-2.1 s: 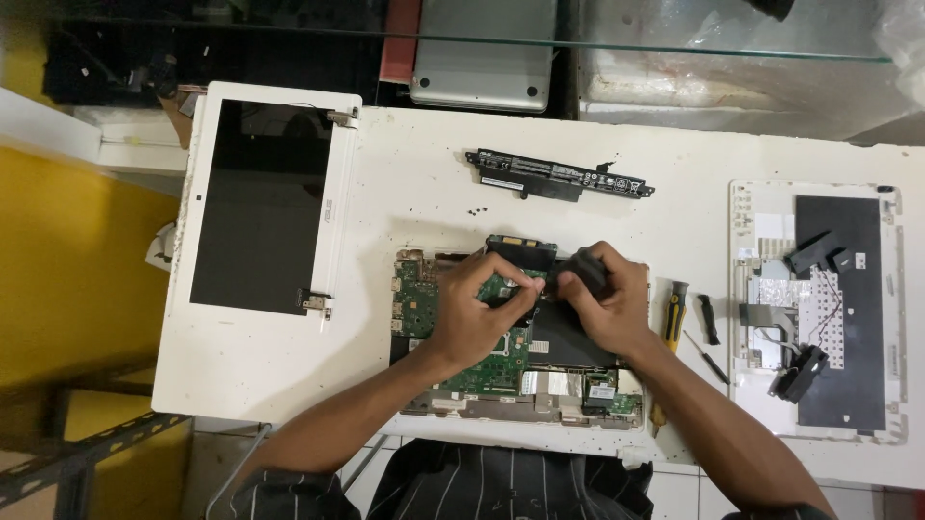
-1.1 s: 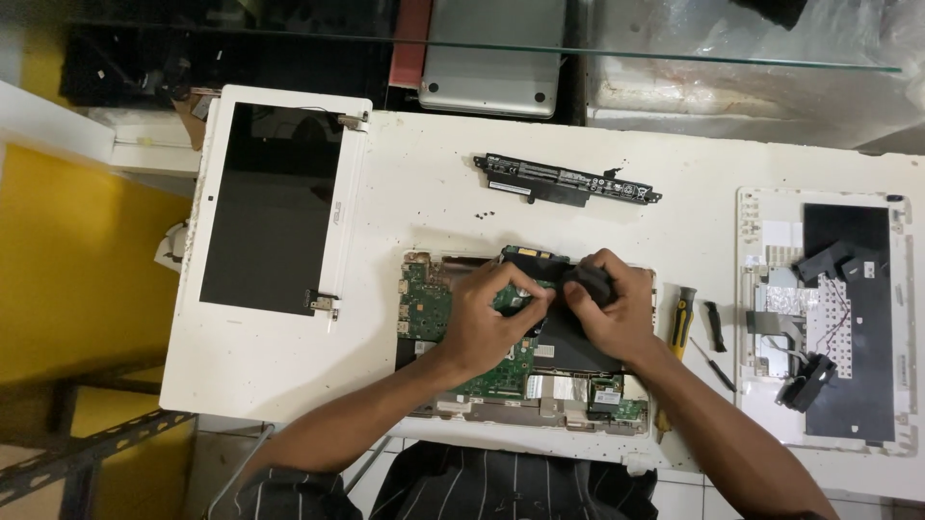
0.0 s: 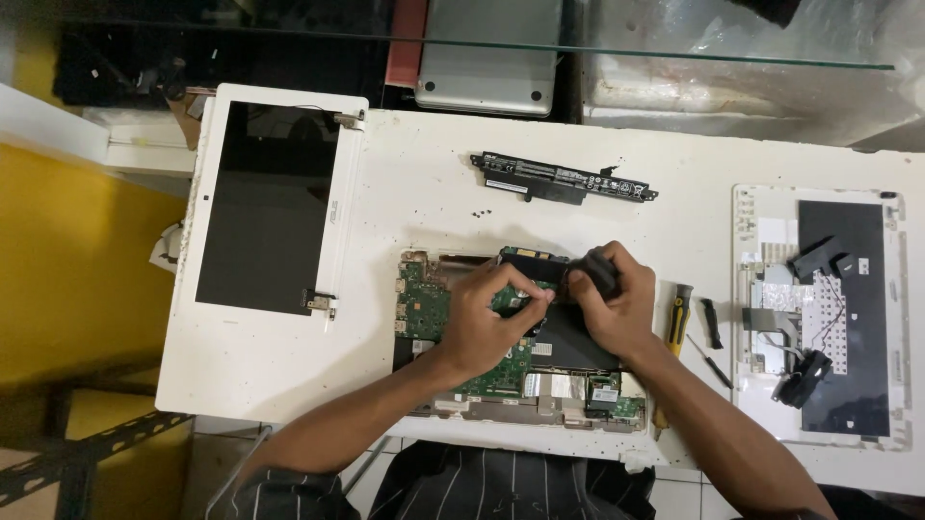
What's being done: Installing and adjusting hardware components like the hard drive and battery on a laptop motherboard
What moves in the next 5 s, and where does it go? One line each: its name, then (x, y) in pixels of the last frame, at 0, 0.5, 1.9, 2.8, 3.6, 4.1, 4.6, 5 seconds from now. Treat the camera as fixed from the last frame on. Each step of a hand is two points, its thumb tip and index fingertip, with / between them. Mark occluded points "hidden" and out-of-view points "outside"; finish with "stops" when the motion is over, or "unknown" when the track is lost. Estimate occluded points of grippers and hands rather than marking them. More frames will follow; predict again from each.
hard drive with green circuit board: (523, 290) (522, 292) (523, 291) (511, 287) (531, 337) (529, 343) (518, 371) (507, 386)
small black plastic piece: (594, 274) (595, 268) (598, 268) (578, 286) (566, 283) (555, 272) (572, 316) (564, 332)
left hand: (551, 292)/(541, 296) (552, 295)/(541, 300) (549, 299)/(541, 298) (538, 281)/(513, 222) (554, 287)/(563, 269) (537, 272)/(544, 273) (557, 316)/(561, 310) (550, 337)/(552, 332)
right hand: (572, 265)/(586, 285) (573, 260)/(582, 278) (573, 262)/(582, 277) (555, 287)/(556, 291) (556, 282)/(568, 278) (570, 295)/(578, 240) (534, 204)/(540, 154) (511, 196)/(526, 150)

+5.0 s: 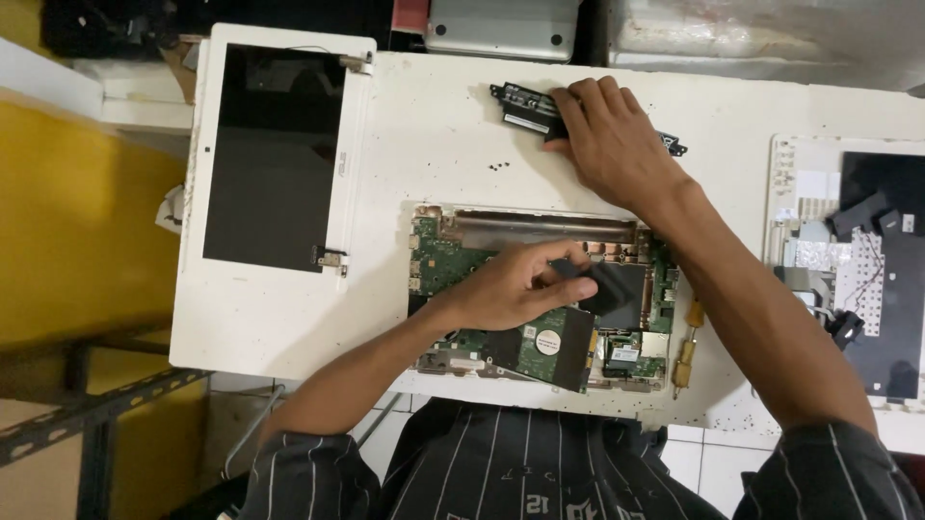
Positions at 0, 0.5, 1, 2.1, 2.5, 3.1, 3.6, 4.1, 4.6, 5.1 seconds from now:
hard drive with green circuit board: (538, 344) (499, 407) (483, 420) (456, 463) (442, 440) (404, 457) (482, 426) (537, 352) (551, 233) (552, 225)
long black laptop battery: (587, 123) (409, 197) (392, 206) (231, 336) (249, 316) (278, 331) stops
small black plastic piece: (601, 287) (578, 390) (562, 416) hidden hidden hidden (555, 383) (591, 271) (651, 195) (665, 204)
left hand: (588, 292)/(586, 289) (556, 391)/(580, 379) (544, 415)/(562, 401) (499, 497)/(517, 491) (471, 453)/(516, 476) (439, 467)/(494, 480) (520, 389)/(547, 371) (568, 299)/(556, 270) (563, 222)/(552, 201) (572, 211)/(558, 185)
right hand: (541, 143)/(559, 90) (381, 242)/(385, 168) (372, 262)/(356, 181) (232, 367)/(217, 322) (238, 347)/(232, 301) (232, 345)/(234, 325) (658, 313)/(613, 302) (607, 276)/(590, 255) (636, 201)/(641, 175) (653, 199)/(656, 202)

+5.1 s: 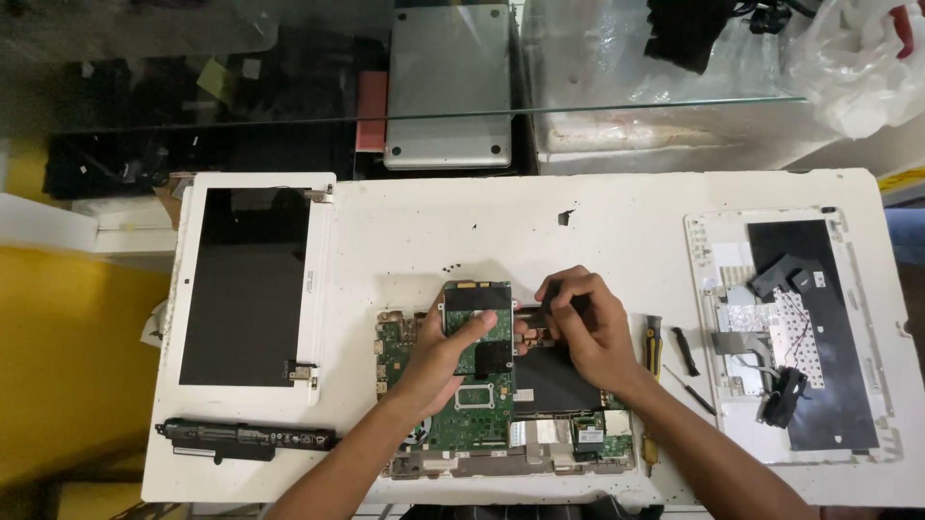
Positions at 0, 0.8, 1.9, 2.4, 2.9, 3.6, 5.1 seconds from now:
hard drive with green circuit board: (478, 329) (476, 349) (480, 355) (472, 351) (460, 365) (462, 360) (426, 371)
small black plastic piece: (568, 303) (541, 331) (543, 326) (536, 326) (534, 334) (525, 347) (522, 350)
left hand: (490, 317)/(482, 292) (505, 344)/(470, 289) (509, 346)/(489, 316) (499, 345)/(468, 295) (472, 365)/(461, 332) (468, 366)/(449, 304) (435, 377)/(448, 348)
right hand: (559, 299)/(559, 303) (536, 327)/(530, 327) (528, 323)/(531, 303) (519, 334)/(528, 308) (535, 339)/(532, 328) (518, 349)/(516, 337) (516, 353)/(528, 334)

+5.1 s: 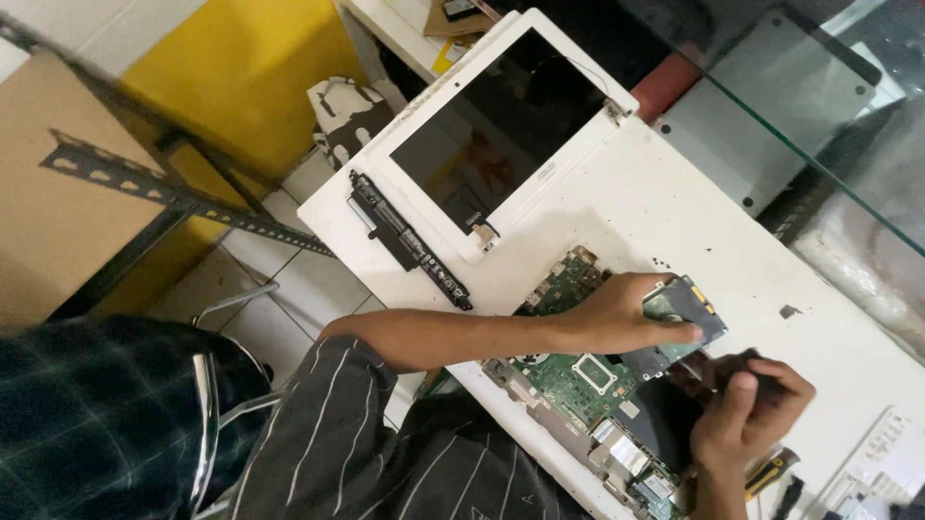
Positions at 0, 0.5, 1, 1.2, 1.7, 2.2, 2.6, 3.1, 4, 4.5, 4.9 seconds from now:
hard drive with green circuit board: (669, 324) (708, 329) (725, 350) (727, 353) (719, 349) (724, 352) (716, 348) (716, 337) stops
small black plastic piece: (749, 378) (747, 365) (753, 379) (767, 379) (775, 385) (771, 378) (746, 376) (754, 384) (768, 382) (768, 380) (766, 388)
left hand: (700, 338)/(692, 323) (748, 336)/(734, 311) (763, 356)/(750, 334) (766, 359)/(753, 338) (758, 354)/(746, 327) (756, 356)/(754, 331) (748, 348)/(747, 325) (752, 335)/(747, 310) stops
right hand: (750, 377)/(760, 371) (728, 354)/(742, 349) (735, 367)/(753, 364) (754, 367)/(765, 364) (764, 375)/(767, 371) (768, 364)/(766, 357) (738, 366)/(742, 361) (733, 361)/(731, 352) (746, 357)/(750, 353) (744, 356)/(746, 355) (736, 362)/(741, 360)

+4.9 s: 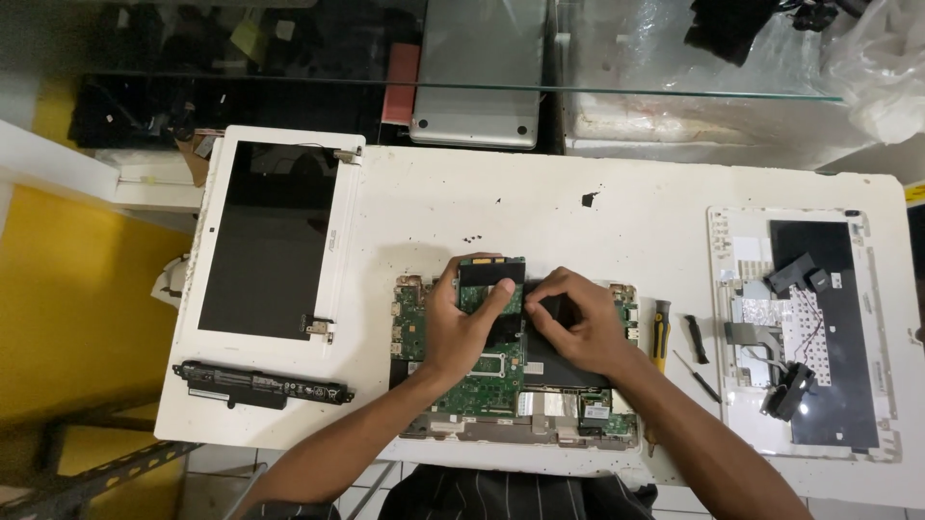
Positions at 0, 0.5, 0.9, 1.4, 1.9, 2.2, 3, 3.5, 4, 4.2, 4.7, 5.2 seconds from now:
right hand: (525, 303)/(527, 299) (535, 290)/(535, 284) (538, 287)/(539, 285) (530, 293)/(532, 288) (529, 288)/(530, 281) (523, 296)/(524, 289) (519, 305)/(518, 301) (529, 295)/(528, 291) (523, 307)/(522, 304) (525, 316)/(524, 313) (528, 308)/(527, 305) (529, 308)/(532, 309)

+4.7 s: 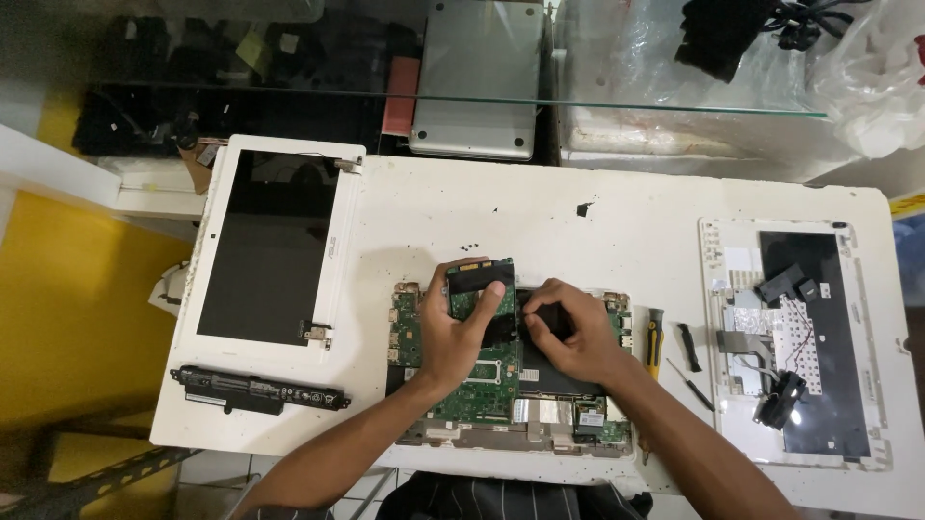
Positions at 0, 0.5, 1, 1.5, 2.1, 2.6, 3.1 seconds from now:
hard drive with green circuit board: (481, 303) (491, 305) (502, 292) (501, 271) (507, 245) (500, 264) (498, 267)
small black plastic piece: (551, 319) (554, 317) (561, 306) (559, 284) (564, 258) (560, 280) (557, 277)
left hand: (496, 287)/(484, 266) (506, 289)/(499, 269) (519, 277)/(508, 257) (518, 258)/(509, 240) (527, 234)/(510, 215) (505, 249)/(493, 238) (511, 249)/(493, 235)
right hand: (524, 313)/(523, 310) (525, 313)/(528, 314) (538, 301)/(536, 297) (538, 275)/(537, 272) (541, 253)/(540, 251) (535, 274)/(537, 271) (532, 267)/(531, 264)

